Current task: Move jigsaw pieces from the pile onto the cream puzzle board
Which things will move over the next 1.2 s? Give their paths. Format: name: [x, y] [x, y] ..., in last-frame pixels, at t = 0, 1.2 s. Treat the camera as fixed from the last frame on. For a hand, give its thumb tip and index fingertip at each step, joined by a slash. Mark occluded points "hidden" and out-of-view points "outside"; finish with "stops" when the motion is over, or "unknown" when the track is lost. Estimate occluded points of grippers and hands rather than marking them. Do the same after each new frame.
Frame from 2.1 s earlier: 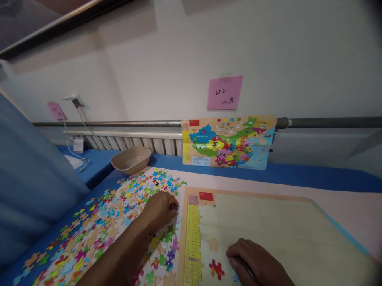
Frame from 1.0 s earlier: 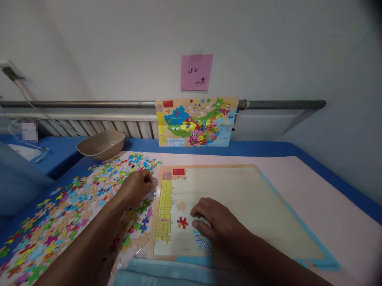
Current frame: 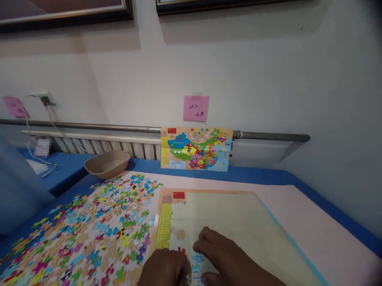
left hand: [173, 281]/[184, 280] outside
right hand: [212, 285]/[195, 256] outside/[195, 255]

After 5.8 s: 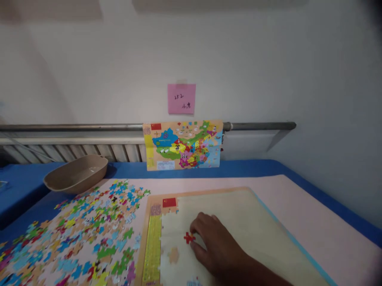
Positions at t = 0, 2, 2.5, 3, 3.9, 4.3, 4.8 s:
red jigsaw piece: [189, 238] [191, 235] [211, 234] [212, 234] stops
right hand: [195, 244]/[191, 237] [196, 236]/[194, 235] [219, 236]/[217, 238] [205, 233]/[203, 238] [178, 254]/[175, 254] [181, 254]/[176, 253] [174, 247]/[175, 253]

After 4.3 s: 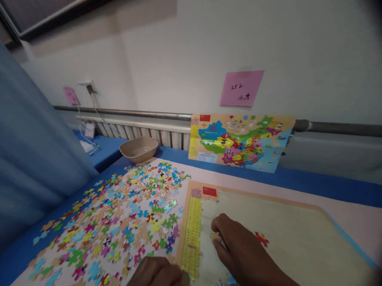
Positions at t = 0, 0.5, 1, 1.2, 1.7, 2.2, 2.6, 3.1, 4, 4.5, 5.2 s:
beige jigsaw piece: [215, 237] [213, 232] [213, 231] [215, 231] [214, 228] [214, 229] [211, 230] [208, 239] stops
right hand: [220, 240]/[216, 236] [216, 230]/[216, 235] [214, 223]/[214, 229] [217, 221]/[216, 227] [219, 221]/[212, 225] [217, 232]/[217, 231] [216, 233]/[211, 232] [214, 244]/[209, 240] stops

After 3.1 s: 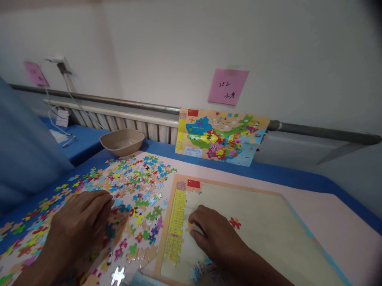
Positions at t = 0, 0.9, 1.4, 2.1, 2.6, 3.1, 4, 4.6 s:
beige jigsaw piece: [191, 227] [190, 229] [190, 228] [191, 228] [193, 233] [192, 246] [189, 253] [189, 257]
right hand: [195, 231]/[191, 228] [195, 232]/[192, 228] [194, 231]/[190, 226] [195, 231]/[191, 228] [196, 237]/[195, 234] [200, 251]/[195, 245] [198, 257]/[191, 250] [208, 247]/[203, 245]

